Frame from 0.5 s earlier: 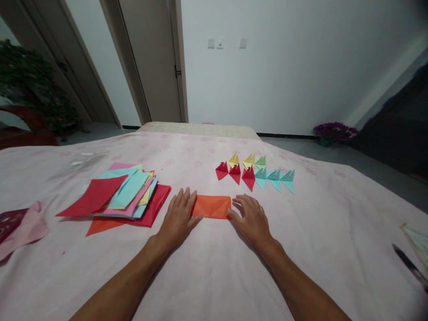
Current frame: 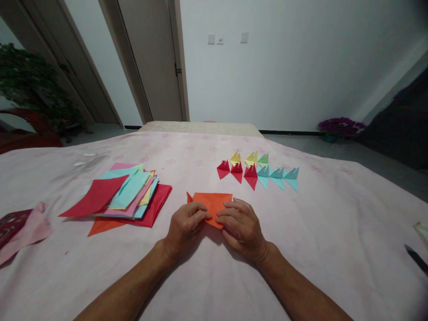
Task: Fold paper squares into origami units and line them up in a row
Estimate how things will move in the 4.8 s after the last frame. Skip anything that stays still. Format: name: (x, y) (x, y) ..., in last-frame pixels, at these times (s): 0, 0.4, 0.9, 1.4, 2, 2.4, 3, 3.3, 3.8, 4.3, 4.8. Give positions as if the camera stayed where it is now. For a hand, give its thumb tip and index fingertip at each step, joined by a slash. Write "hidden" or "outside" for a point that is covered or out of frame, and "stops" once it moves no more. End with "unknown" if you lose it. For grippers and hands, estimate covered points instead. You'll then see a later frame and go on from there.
orange origami paper square: (213, 209) (219, 211) (217, 203) (218, 201) (218, 202) (220, 202) (222, 203) (223, 203) (222, 202) (224, 201) (218, 211)
left hand: (206, 218)/(211, 216) (201, 213)/(202, 217) (196, 208)/(201, 208) (198, 202)/(197, 195) (215, 208)/(217, 199) (220, 204)/(215, 188) (212, 199)/(208, 186) (211, 199)/(207, 186) (212, 199)/(207, 185) (212, 207)/(216, 187) (205, 214)/(203, 213)
right hand: (227, 226)/(218, 221) (238, 211)/(227, 207) (233, 211)/(232, 214) (234, 205)/(239, 202) (218, 216)/(220, 198) (223, 208)/(227, 193) (237, 205)/(238, 191) (240, 204)/(239, 192) (236, 210)/(236, 201) (236, 214)/(229, 210) (246, 226)/(235, 220)

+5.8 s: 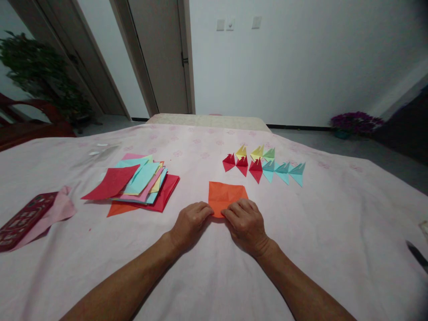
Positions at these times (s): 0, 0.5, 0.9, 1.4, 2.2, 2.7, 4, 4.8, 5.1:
left hand: (211, 216)/(215, 216) (202, 215)/(207, 209) (204, 208)/(207, 205) (200, 205)/(202, 204) (205, 204)/(207, 204) (211, 217)/(219, 206) (219, 220)/(223, 202) (217, 216)/(223, 202) (218, 215)/(222, 201)
right hand: (226, 215)/(223, 215) (228, 215)/(223, 213) (236, 215)/(226, 210) (234, 201)/(234, 207) (235, 201)/(233, 191) (238, 197)/(241, 182) (229, 186)/(238, 172) (228, 185)/(231, 188) (229, 188)/(224, 188)

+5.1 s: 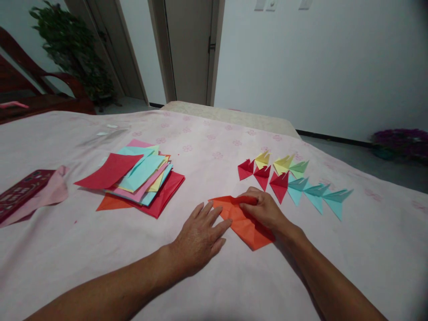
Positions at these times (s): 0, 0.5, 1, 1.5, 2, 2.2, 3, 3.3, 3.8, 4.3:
orange origami paper square: (246, 219) (245, 223) (245, 223) (245, 224) (245, 224) (245, 224) (247, 224) (244, 222) (239, 219) (237, 217)
left hand: (223, 239)/(232, 221) (221, 236)/(227, 217) (214, 228)/(220, 212) (214, 227)/(218, 211) (213, 226)/(217, 209) (212, 224)/(216, 209) (214, 222)/(221, 205) (215, 221)/(221, 205) (203, 204)/(211, 201) (206, 201)/(212, 200)
right hand: (243, 205)/(236, 203) (248, 209)/(231, 207) (256, 216)/(231, 209) (255, 215)/(232, 211) (251, 213)/(232, 211) (251, 213)/(233, 211) (274, 210)/(259, 215) (230, 210)/(227, 212) (236, 214)/(234, 216) (229, 217)/(233, 213)

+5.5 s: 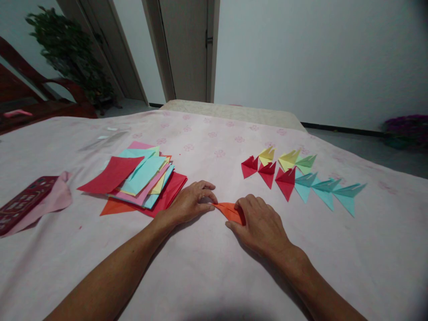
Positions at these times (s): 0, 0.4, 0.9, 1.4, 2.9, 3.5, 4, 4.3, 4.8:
orange origami paper square: (244, 217) (245, 216) (245, 217) (247, 218) (251, 220) stops
right hand: (230, 221)/(238, 212) (235, 222)/(242, 212) (234, 224)/(228, 206) (236, 222)/(221, 204) (228, 216)/(228, 213) (228, 208)/(230, 214) (229, 208)/(230, 213) (224, 211)/(219, 208) (226, 215)/(220, 213)

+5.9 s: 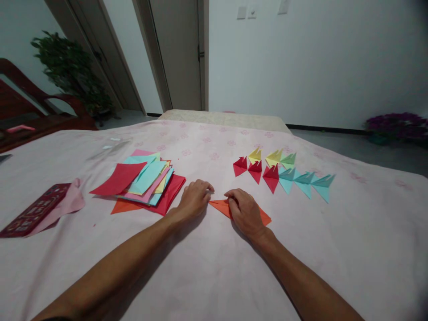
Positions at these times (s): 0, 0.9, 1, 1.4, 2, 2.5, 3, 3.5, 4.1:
orange origami paper square: (237, 210) (247, 212) (248, 219) (233, 216) (228, 204) (231, 206) (230, 201) stops
left hand: (208, 195)/(213, 192) (242, 223)/(243, 220) (233, 220)/(235, 223) (208, 208)/(212, 210) (205, 205)/(207, 207) (203, 207)/(208, 205) (206, 209)/(205, 210) (206, 207)/(205, 209) (205, 213)/(203, 205)
right hand: (232, 200)/(226, 199) (259, 232)/(243, 230) (254, 240)/(241, 226) (249, 249)/(232, 221) (244, 231)/(224, 211) (240, 226)/(231, 219) (238, 212)/(242, 221) (240, 209)/(238, 207) (243, 211)/(240, 196)

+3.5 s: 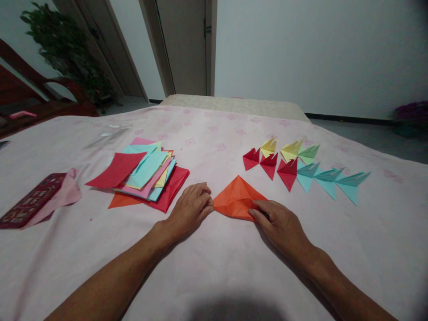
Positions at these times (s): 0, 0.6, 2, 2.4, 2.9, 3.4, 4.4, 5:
orange origami paper square: (241, 201) (239, 201) (246, 201) (245, 202) (244, 205) (245, 206) (245, 208) (263, 218)
left hand: (212, 207)/(211, 208) (211, 212)/(209, 203) (217, 207)/(213, 211) (213, 205)/(210, 212) (209, 204)/(208, 209) (209, 205)/(208, 208) (224, 246)/(234, 223) (239, 235)/(246, 214)
right hand: (253, 210)/(249, 207) (255, 212)/(252, 194) (245, 217)/(241, 199) (253, 212)/(250, 193) (259, 216)/(254, 200) (260, 227)/(243, 213) (245, 197)/(250, 173) (265, 203)/(262, 201)

